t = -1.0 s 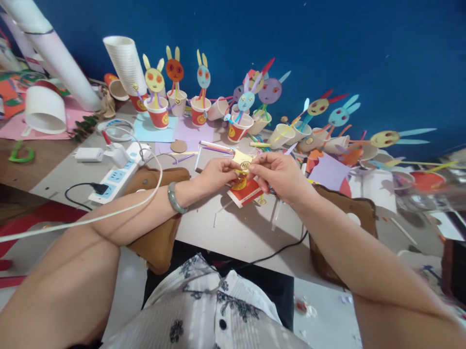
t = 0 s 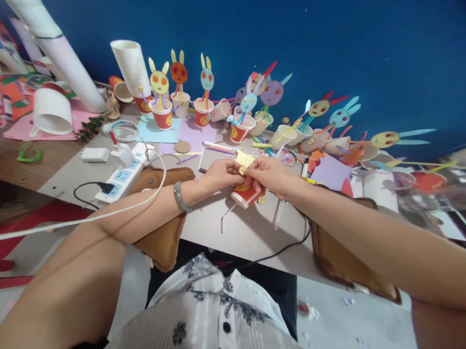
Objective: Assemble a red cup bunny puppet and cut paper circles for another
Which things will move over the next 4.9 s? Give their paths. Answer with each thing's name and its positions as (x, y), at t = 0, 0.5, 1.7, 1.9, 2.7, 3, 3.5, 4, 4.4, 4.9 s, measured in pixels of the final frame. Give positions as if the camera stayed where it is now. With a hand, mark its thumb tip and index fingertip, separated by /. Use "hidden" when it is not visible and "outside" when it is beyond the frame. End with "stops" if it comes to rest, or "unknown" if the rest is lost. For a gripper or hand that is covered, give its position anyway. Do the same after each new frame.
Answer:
red cup puppet with purple bunny head: (246, 193) (246, 193) (253, 176) (258, 172) (265, 178) (266, 179) (268, 179) stops
small yellow paper circle with writing: (242, 171) (243, 172) (241, 163) (241, 160) (245, 160) (244, 160) stops
left hand: (243, 182)/(245, 173) (246, 173)/(244, 176) (239, 160)/(239, 152) (244, 156)/(239, 150) (248, 158)/(242, 152) (249, 159)/(244, 153) (253, 162)/(247, 166) (253, 161)/(245, 168) (255, 161)/(245, 167) (254, 166)/(246, 167)
right hand: (236, 173)/(248, 176) (234, 172)/(247, 177) (321, 162)/(336, 158) (315, 165)/(330, 154) (262, 191)/(262, 168) (263, 189)/(264, 167) (265, 190)/(266, 167) stops

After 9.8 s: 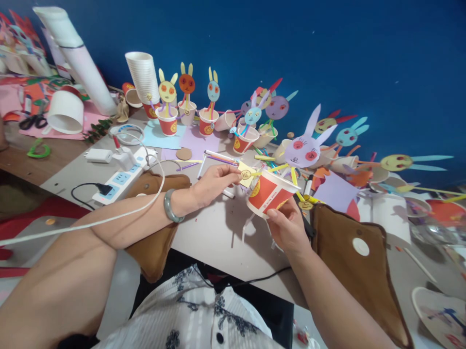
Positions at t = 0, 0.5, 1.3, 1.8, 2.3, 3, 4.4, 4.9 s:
left hand: (244, 177)/(242, 178) (243, 176)/(243, 178) (251, 175)/(242, 182) (251, 176)/(242, 184) (253, 177)/(242, 182) (252, 177)/(243, 182) (254, 182)/(245, 181) (249, 192)/(246, 183)

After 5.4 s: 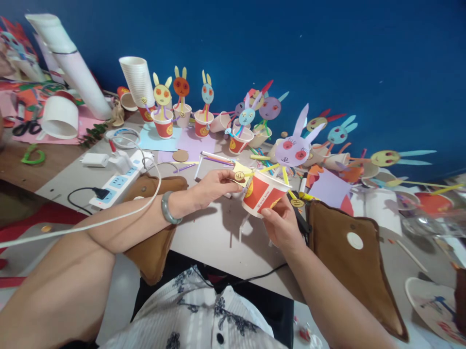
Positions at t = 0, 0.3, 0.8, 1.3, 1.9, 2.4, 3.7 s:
left hand: (245, 188)/(242, 182) (245, 181)/(239, 183) (246, 176)/(238, 182) (240, 162)/(242, 180) (237, 162)/(240, 179) (241, 174)/(241, 180) (247, 175)/(238, 179)

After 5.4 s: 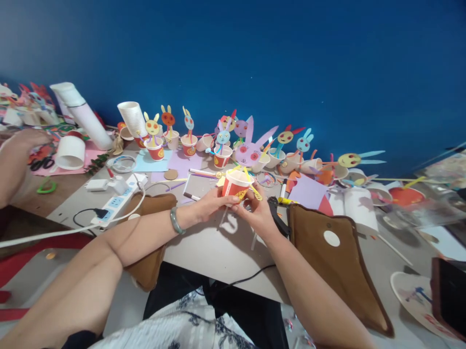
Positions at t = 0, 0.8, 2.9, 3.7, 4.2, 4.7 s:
red cup puppet with purple bunny head: (236, 185) (224, 181) (231, 191) (208, 156) (207, 153) (204, 151)
small yellow paper circle with writing: (220, 181) (205, 172) (211, 180) (185, 152) (185, 150) (182, 148)
pale yellow paper piece: hidden hidden hidden (216, 189) (210, 184) (205, 183)
left hand: (244, 199)/(242, 194) (232, 190)/(228, 188) (242, 206)/(238, 196) (220, 168)/(218, 150) (215, 164)/(213, 148) (214, 161)/(213, 152)
right hand: (231, 205)/(243, 179) (242, 199)/(247, 189) (254, 193)/(256, 201) (217, 201)/(222, 195) (203, 184)/(206, 191) (198, 185)/(203, 192)

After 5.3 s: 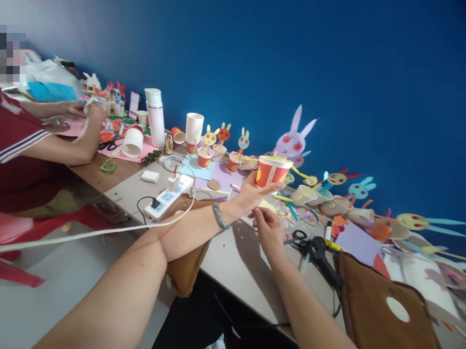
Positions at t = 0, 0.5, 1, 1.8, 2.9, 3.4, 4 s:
red cup puppet with purple bunny head: (272, 173) (278, 178) (280, 180) (284, 183) stops
pale yellow paper piece: (267, 206) (271, 208) stops
left hand: (287, 184)/(275, 175) (294, 193)/(281, 178) unknown
right hand: (254, 206)/(251, 216) (260, 206)/(258, 212) (262, 208)/(260, 217) (262, 209)/(259, 217) (261, 212)/(259, 217) stops

